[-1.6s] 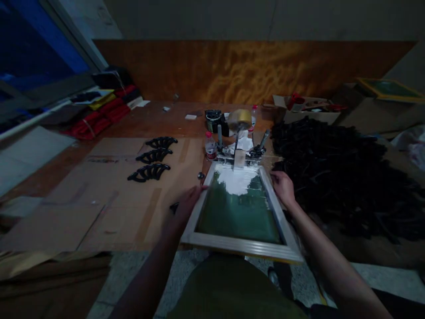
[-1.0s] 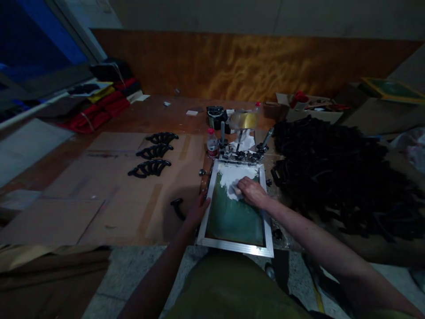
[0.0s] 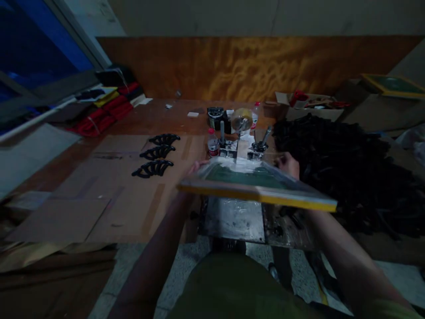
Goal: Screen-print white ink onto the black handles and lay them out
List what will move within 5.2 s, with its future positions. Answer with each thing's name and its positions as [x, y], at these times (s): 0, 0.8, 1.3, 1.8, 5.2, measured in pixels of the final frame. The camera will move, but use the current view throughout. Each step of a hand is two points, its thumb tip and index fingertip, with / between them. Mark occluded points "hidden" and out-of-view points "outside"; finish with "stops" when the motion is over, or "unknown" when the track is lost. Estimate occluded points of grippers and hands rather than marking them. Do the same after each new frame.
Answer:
green mesh printing screen frame: [247, 180] [252, 157] [252, 157] [240, 203] [242, 196]
curved black handle: hidden [289, 209] [245, 186] hidden [165, 210]
right hand: [275, 160]/[274, 156] [304, 212]/[293, 204] [253, 191]/[248, 186] [268, 170]/[269, 173] unknown

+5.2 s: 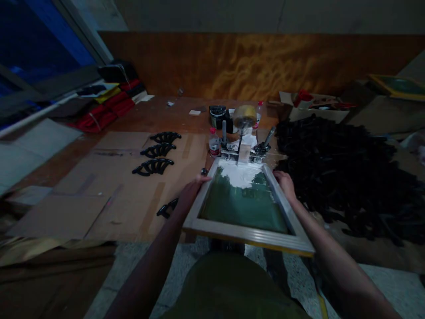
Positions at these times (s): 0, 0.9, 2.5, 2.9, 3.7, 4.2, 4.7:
green mesh printing screen frame: [244, 200] [236, 206] [257, 161] [257, 161] [244, 196] [235, 205] [237, 206]
small wooden squeegee: [244, 153] [237, 194] [243, 148] [243, 148] [243, 148] [239, 170] [236, 190]
curved black handle: hidden hidden [272, 184] [280, 180] hidden hidden hidden
left hand: [201, 176]/[210, 179] [211, 197]/[211, 192] unknown

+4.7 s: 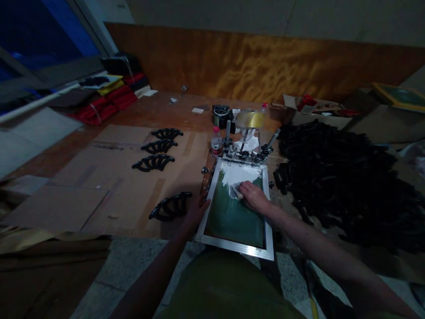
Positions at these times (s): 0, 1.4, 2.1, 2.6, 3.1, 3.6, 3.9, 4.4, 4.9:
green mesh printing screen frame: [238, 206] [256, 163] [256, 163] [256, 163] [256, 163] [256, 163] [256, 163] [256, 163] [254, 197]
small wooden squeegee: [238, 191] [247, 148] stops
bunch of black handles: hidden hidden hidden [169, 205] [167, 207] [158, 197] [146, 183] stops
curved black handle: hidden [271, 186] [265, 185] [245, 188] [241, 188] [241, 188] [241, 188] [241, 185] hidden
right hand: [246, 193]/[240, 193] [272, 198]/[267, 197] [270, 190]/[267, 188] [221, 197]/[216, 196] [178, 206]/[180, 207] [162, 205]/[165, 203] [148, 198]/[148, 196] [226, 191]/[224, 184] [273, 182]/[267, 183]

